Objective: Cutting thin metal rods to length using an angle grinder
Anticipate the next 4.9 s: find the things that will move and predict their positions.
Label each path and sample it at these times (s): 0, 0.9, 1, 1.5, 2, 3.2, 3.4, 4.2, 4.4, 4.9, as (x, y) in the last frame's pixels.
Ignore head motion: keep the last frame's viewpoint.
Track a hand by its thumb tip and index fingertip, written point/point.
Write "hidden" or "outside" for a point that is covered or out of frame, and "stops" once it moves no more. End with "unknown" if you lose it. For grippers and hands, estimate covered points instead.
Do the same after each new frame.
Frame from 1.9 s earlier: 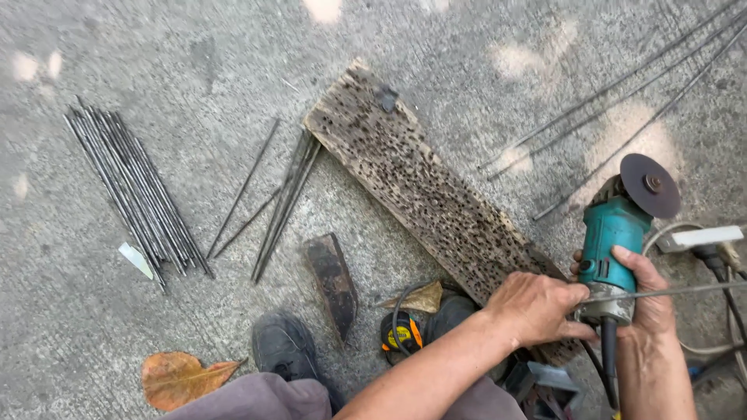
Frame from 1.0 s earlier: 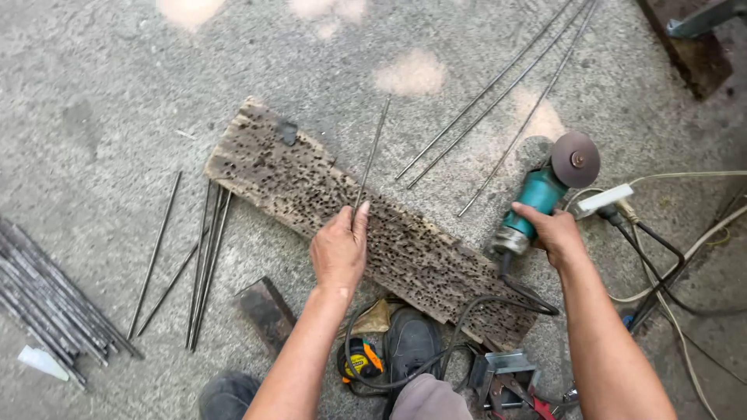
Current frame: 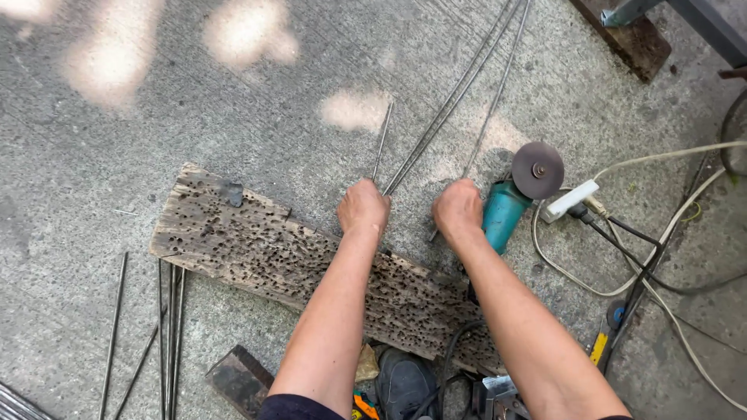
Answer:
bunch of long metal rods: (461, 93) (445, 111) (441, 114) (437, 114) (404, 148) (394, 179) (394, 183) stops
short metal rod: (381, 152) (376, 164) (375, 162) (375, 179) (338, 227) (356, 235) (357, 240) (356, 246) (355, 248) (360, 252)
left hand: (388, 202)/(375, 204) (383, 206)/(371, 206) (382, 208)/(370, 209) (376, 235)/(359, 231) (323, 274)/(317, 268) (331, 284)/(331, 275) (332, 287)/(332, 277) (332, 298)/(333, 287) (333, 299)/(333, 288) (336, 303)/(334, 296)
right hand: (443, 201)/(458, 197) (403, 189)/(403, 192) (397, 190)/(402, 191) (383, 208)/(388, 207) (350, 254)/(358, 257) (348, 261)/(348, 262) (348, 262)/(348, 265) (348, 267)/(350, 272) stops

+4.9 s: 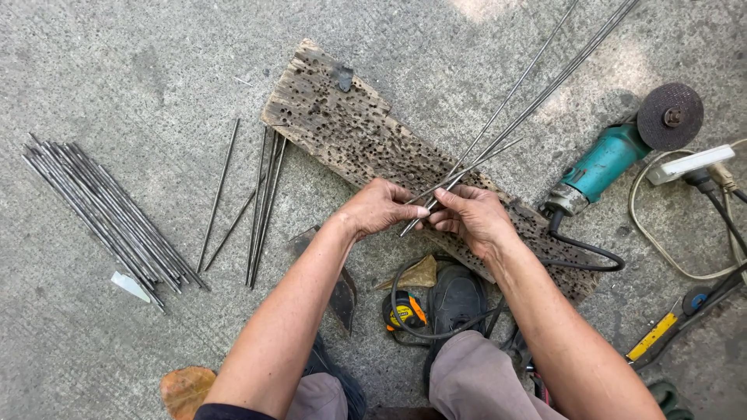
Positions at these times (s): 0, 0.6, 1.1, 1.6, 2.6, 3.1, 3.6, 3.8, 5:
bunch of long metal rods: (522, 113) (525, 103) (510, 114) (498, 124) (513, 118) (511, 121) (507, 122) (507, 122) (501, 110)
short metal rod: (461, 173) (448, 172) (420, 195) (384, 199) (313, 209) (306, 232) (309, 234) (307, 234) hidden
dark rusty wedge-shaped block: (338, 292) (338, 292) (338, 292) (338, 292) (348, 268) (343, 264) (348, 269) (347, 267) (324, 261)
left hand: (424, 216)/(422, 210) (417, 229)/(415, 221) (392, 237)/(392, 233) (327, 207)/(325, 229) (343, 241)/(343, 252) (347, 244)/(338, 251) (341, 248)/(338, 256) (338, 245)/(337, 255) (411, 210)/(405, 201)
right hand: (442, 191)/(442, 198) (536, 79)/(502, 84) (534, 99)/(508, 109) (531, 97)/(506, 108) (534, 100)/(512, 113) (532, 99)/(512, 116) (526, 103)/(507, 119) (526, 103)/(506, 118) (514, 96)/(494, 112)

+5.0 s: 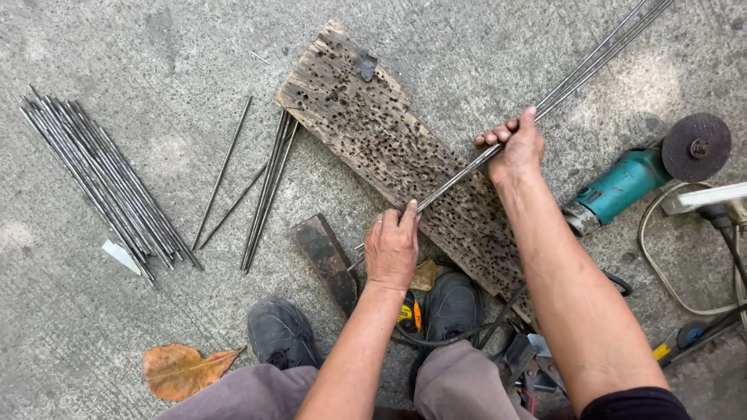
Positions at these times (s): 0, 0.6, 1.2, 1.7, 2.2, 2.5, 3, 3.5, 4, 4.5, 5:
teal angle grinder: (628, 181) (628, 181) (628, 181) (628, 181) (628, 181) (628, 181) (658, 187) (536, 212) (506, 189) (659, 189) (624, 186)
bunch of long metal rods: (525, 123) (526, 117) (524, 114) (527, 113) (532, 112) (539, 113) (550, 108) (533, 125) (662, 22) (559, 115) (582, 98)
left hand: (418, 215)/(413, 204) (405, 200)/(419, 177) (422, 199)/(418, 177) (419, 199)/(412, 182) (426, 203)/(402, 212) (426, 206)/(404, 213) (427, 205)/(403, 217) (449, 222)/(408, 215) (447, 226)/(410, 216) (435, 207)/(413, 216) (437, 211)/(414, 216)
right hand: (540, 109)/(516, 123) (580, 70)/(558, 82) (577, 67)/(556, 80) (571, 71)/(553, 86) (572, 77)/(550, 86) (561, 94)/(567, 105) (634, 166)/(646, 171) (506, 170)/(535, 157) (476, 140)/(513, 138) (604, 188)/(657, 155) (621, 218)/(656, 181)

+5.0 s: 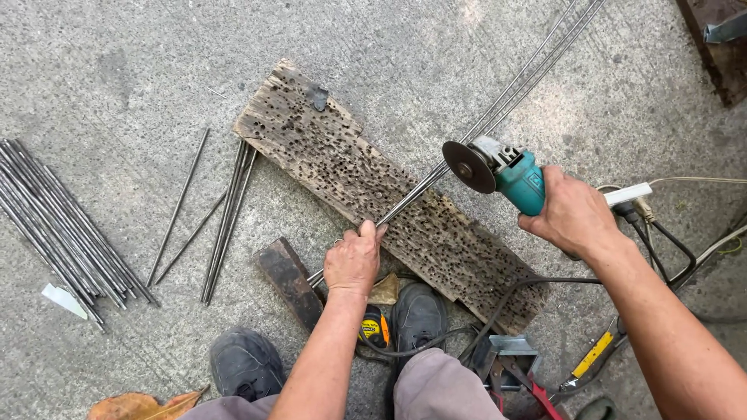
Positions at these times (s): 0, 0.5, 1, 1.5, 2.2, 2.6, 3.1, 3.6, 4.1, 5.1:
teal angle grinder: (516, 178) (512, 178) (508, 165) (516, 173) stops
bunch of long metal rods: (484, 126) (484, 121) (487, 120) (474, 122) (473, 120) (469, 117) stops
right hand: (530, 219)/(549, 187) (525, 220)/(546, 188) (511, 211)/(540, 175) (526, 220)/(547, 188) (526, 220)/(547, 189) (523, 216)/(544, 183) (528, 220)/(545, 190) (528, 222)/(543, 189) (524, 213)/(546, 185) (524, 215)/(545, 181)

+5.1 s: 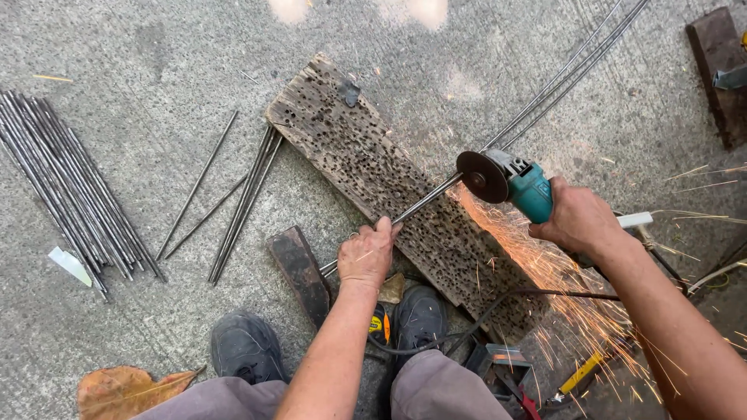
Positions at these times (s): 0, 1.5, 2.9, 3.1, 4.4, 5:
teal angle grinder: (526, 189) (526, 212) (506, 211) (508, 208) (522, 203) (522, 203)
bunch of long metal rods: (519, 123) (502, 144) stops
short metal rod: hidden hidden (544, 238) (515, 236) (515, 196) (506, 196)
short metal rod: hidden (385, 204) (197, 219) (197, 219) (197, 219) (186, 219)
left hand: (395, 228)/(376, 234) (370, 219)/(355, 236) (492, 291)/(475, 260) (486, 281)/(465, 257) (456, 240)/(448, 238) (177, 196)/(172, 202)
right hand: (535, 232)/(557, 202) (521, 249)/(535, 220) (504, 218)/(504, 212) (502, 212)/(503, 206) (460, 213)/(442, 214) (479, 210)/(477, 237)

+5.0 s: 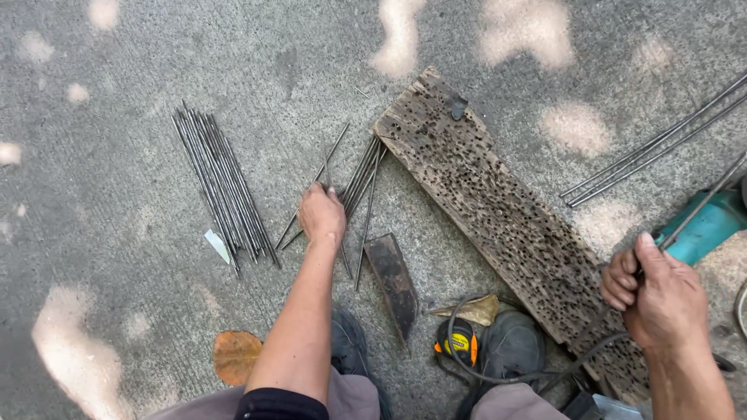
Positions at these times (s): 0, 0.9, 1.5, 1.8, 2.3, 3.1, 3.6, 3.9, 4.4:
short metal rod: (689, 219) (669, 232) (654, 230) (645, 229) (641, 232) (633, 239) (633, 241) (625, 241) (632, 245)
short metal rod: (317, 177) (308, 170) (247, 181) (248, 188) stops
short metal rod: (293, 238) (293, 238) (293, 238) (300, 230) (312, 216) (273, 195) stops
short metal rod: (334, 210) (310, 173) (252, 181) (255, 188) stops
pair of short metal rods: (356, 181) (356, 181) (356, 181) (356, 181) (356, 181) (331, 187) (267, 188) (277, 200) (277, 200)
pair of short metal rods: (361, 191) (361, 191) (361, 191) (361, 191) (361, 191) (361, 191) (361, 191) (361, 191) (334, 194)
left hand: (330, 191)/(327, 196) (300, 194)/(299, 179) (255, 208)/(236, 198) (329, 199)/(326, 194) (330, 204)/(322, 194) (331, 206)/(310, 198) (275, 211)/(258, 212) (325, 195)/(314, 196) (333, 207)/(326, 200)
right hand: (641, 233)/(634, 266) (634, 242)/(632, 273) (622, 244)/(618, 275) (613, 242)/(610, 274) (611, 247)/(608, 276) (607, 248)/(606, 278) (608, 249)/(606, 278) (601, 250)/(597, 277) (606, 252)/(605, 281)

